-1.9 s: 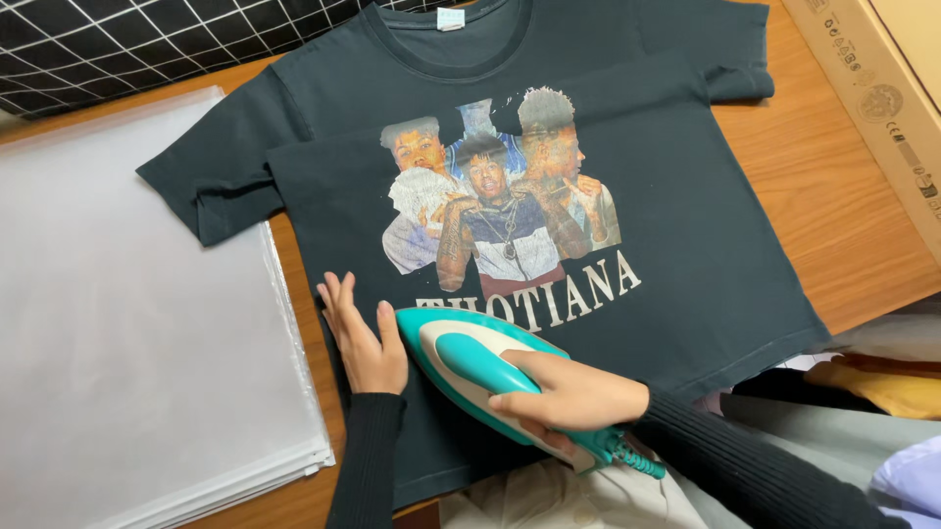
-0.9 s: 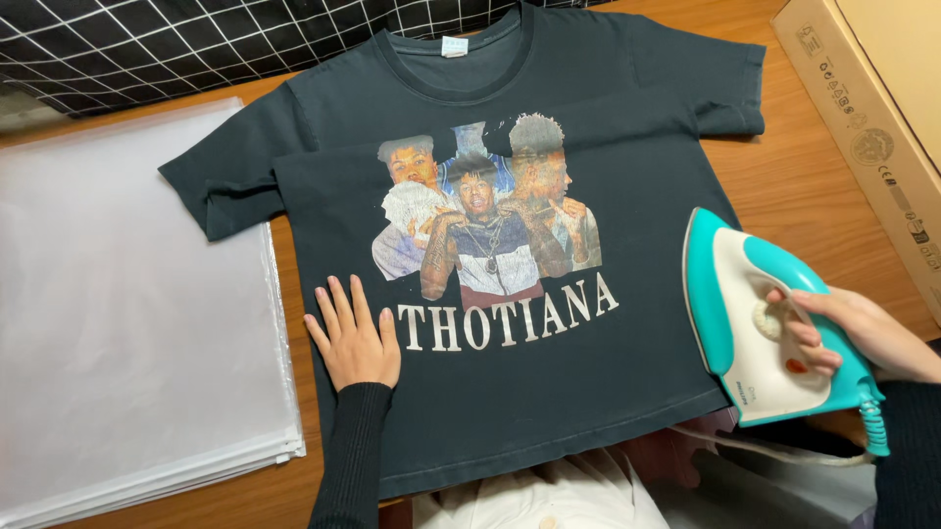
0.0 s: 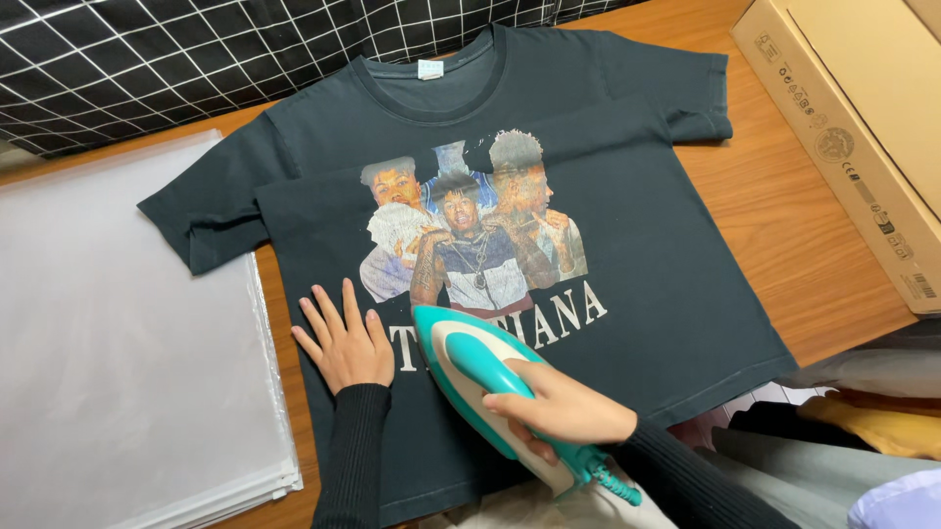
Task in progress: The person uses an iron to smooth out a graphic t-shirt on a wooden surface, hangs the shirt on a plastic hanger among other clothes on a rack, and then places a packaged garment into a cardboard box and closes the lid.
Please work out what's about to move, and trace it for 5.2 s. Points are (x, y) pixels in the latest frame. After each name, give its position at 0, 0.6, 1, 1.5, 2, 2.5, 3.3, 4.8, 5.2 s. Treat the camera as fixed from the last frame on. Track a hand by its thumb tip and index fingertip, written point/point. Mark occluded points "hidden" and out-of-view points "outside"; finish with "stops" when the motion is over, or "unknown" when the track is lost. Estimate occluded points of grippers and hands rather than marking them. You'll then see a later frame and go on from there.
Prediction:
teal and white iron: (497, 394) (735, 327) (615, 332) (618, 272) (639, 262) (429, 307) (398, 373) (723, 338) (693, 322)
left hand: (368, 315)/(343, 281) (370, 318)/(341, 285) (386, 299)/(364, 263) (387, 297)/(364, 260) (382, 294)/(363, 257) (273, 235)/(285, 235) (283, 242)/(295, 237) (373, 313)/(350, 278) (377, 311)/(353, 277)
right hand: (477, 400)/(516, 427) (752, 299)/(727, 311) (622, 318)/(604, 322) (620, 239)/(605, 256) (665, 206)/(663, 219) (410, 306)/(417, 317) (406, 418)/(414, 420) (741, 313)/(715, 321) (704, 288)/(689, 298)

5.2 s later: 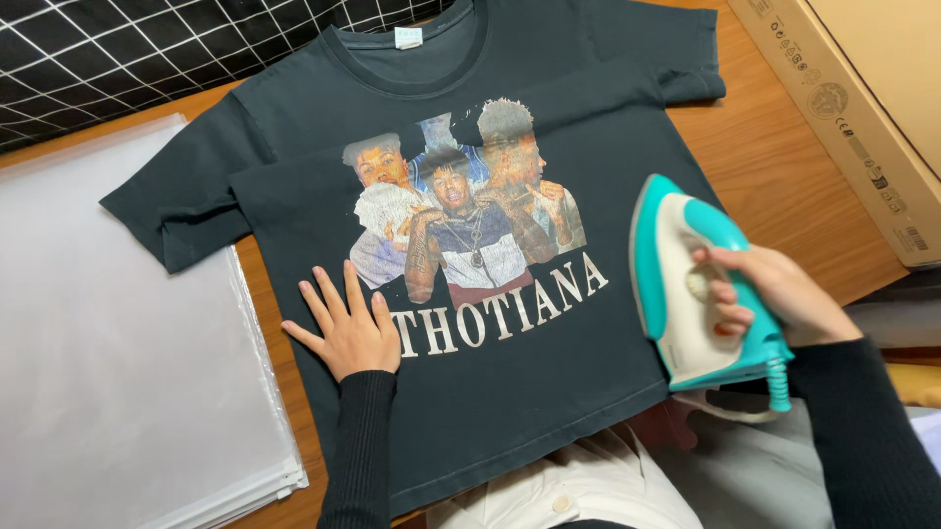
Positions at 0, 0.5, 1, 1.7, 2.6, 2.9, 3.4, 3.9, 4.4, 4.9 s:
teal and white iron: (698, 287) (483, 356) (609, 235) (552, 269) (407, 353) (447, 409) (563, 337) (747, 281) (499, 357) (480, 374)
left hand: (375, 297)/(346, 263) (355, 299)/(329, 270) (369, 297)/(340, 267) (304, 258)/(295, 229) (260, 237)/(284, 231) (264, 242)/(280, 232) (384, 297)/(361, 263) (383, 300)/(359, 265) (322, 292)/(324, 261) (339, 291)/(325, 256)
right hand: (709, 251)/(694, 262) (481, 372)/(495, 376) (605, 193)/(602, 208) (550, 221)/(544, 234) (398, 388)/(413, 382) (449, 473)/(470, 446) (551, 334)/(569, 341) (767, 247)/(738, 260) (493, 362)/(498, 370) (466, 395)/(490, 397)

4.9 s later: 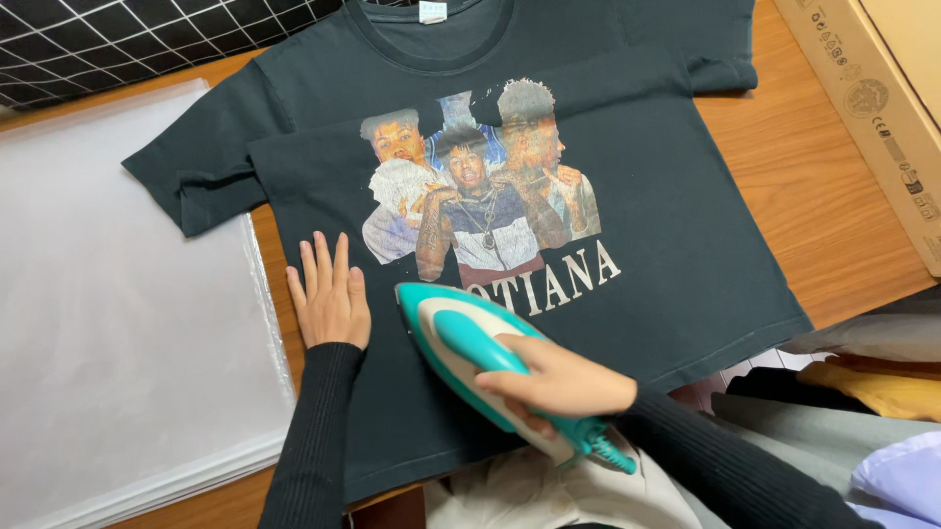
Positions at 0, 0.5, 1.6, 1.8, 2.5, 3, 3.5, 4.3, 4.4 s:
teal and white iron: (488, 360) (746, 297) (603, 249) (679, 215) (832, 186) (907, 179) (880, 199) (869, 211) (795, 144)
right hand: (473, 380)/(497, 383) (764, 269)/(739, 282) (596, 218)/(592, 232) (688, 167)/(677, 185) (867, 185)/(887, 241) (934, 208)/(914, 239) (927, 211)/(924, 233) (913, 217)/(888, 208) unknown

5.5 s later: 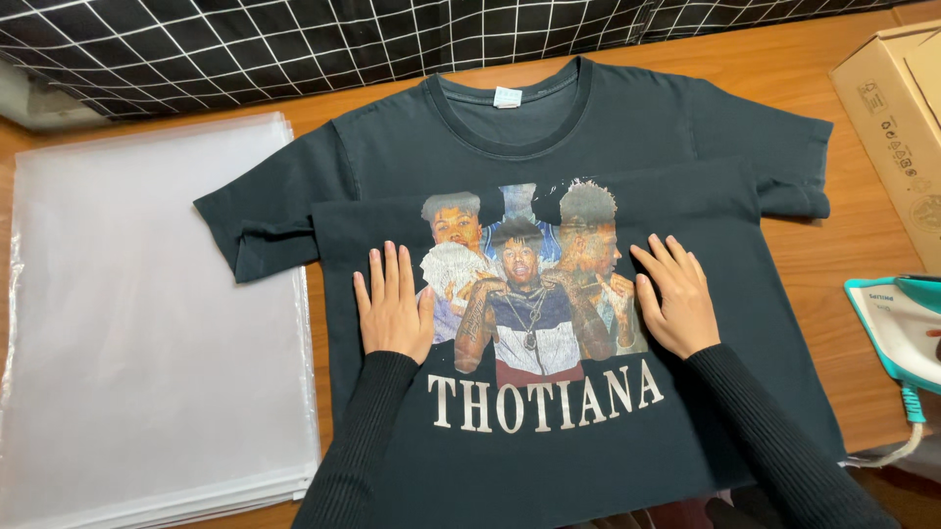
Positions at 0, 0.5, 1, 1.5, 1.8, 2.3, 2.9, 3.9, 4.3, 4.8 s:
black graphic t-shirt: (529, 301) (530, 299) (524, 287) (523, 268) (529, 267) (518, 296) (527, 448) outside outside outside
left hand: (429, 289)/(405, 250) (436, 309)/(411, 266) (417, 221)/(401, 188) (403, 162)/(392, 129) (415, 146)/(404, 129) (413, 155)/(412, 154) (407, 313)/(407, 313) outside unknown
right hand: (639, 277)/(632, 249) (659, 254)/(658, 266) (629, 168)/(623, 178) (616, 120)/(614, 94) (619, 117)/(629, 96) (623, 143)/(624, 139) (686, 295)/(683, 291) outside outside unknown

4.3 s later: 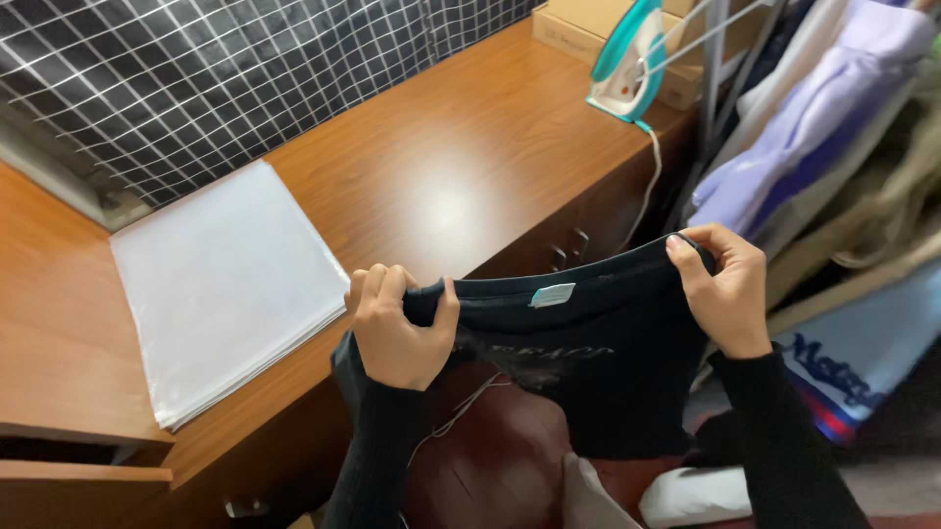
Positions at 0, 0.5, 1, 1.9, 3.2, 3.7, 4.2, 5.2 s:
black graphic t-shirt: (566, 353) (694, 510) outside outside outside outside outside (728, 498)
left hand: (447, 284)/(417, 312) (586, 412)/(573, 398) outside outside outside (939, 436)/outside (760, 351)/(789, 332) (688, 327)/(693, 314)
right hand: (674, 237)/(670, 242) outside outside outside outside outside outside outside

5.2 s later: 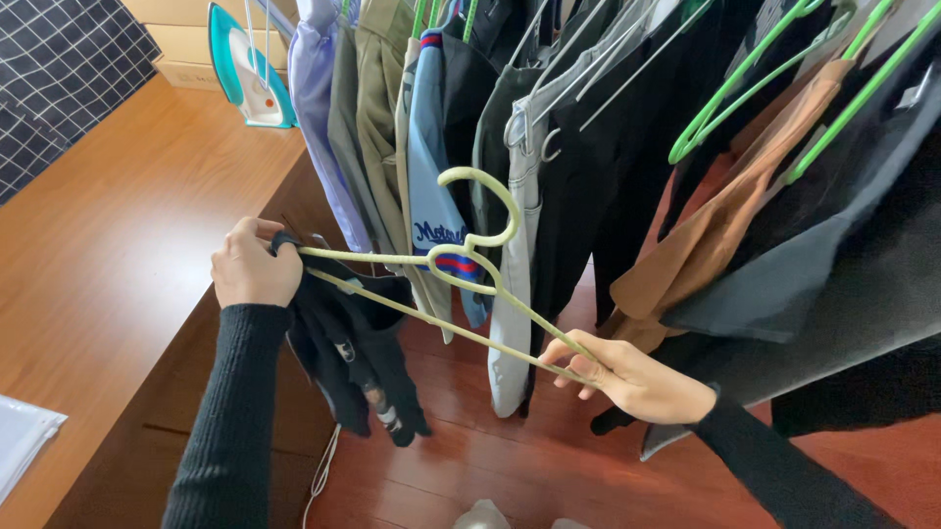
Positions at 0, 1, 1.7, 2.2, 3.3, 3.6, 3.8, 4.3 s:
black graphic t-shirt: (350, 341) (362, 344) (368, 340) (373, 347) (374, 338) (383, 329) (376, 305) (358, 267)
pale yellow-green plastic hanger: (456, 287) (483, 278) (463, 283) (458, 290) (434, 304) (461, 274) (496, 266) (520, 255)
left hand: (280, 247)/(281, 237) (300, 257)/(313, 242) (302, 254)/(304, 234) (314, 274)/(313, 271) (317, 268)/(317, 254) (333, 255)/(328, 224) (341, 232)/(329, 195) (273, 247)/(245, 219)
right hand: (573, 357)/(541, 362) (594, 338)/(568, 346) (561, 343)/(535, 353) (567, 345)/(541, 347) (536, 355)/(515, 370) (555, 334)/(548, 362) (574, 341)/(567, 371) (596, 336)/(580, 370)

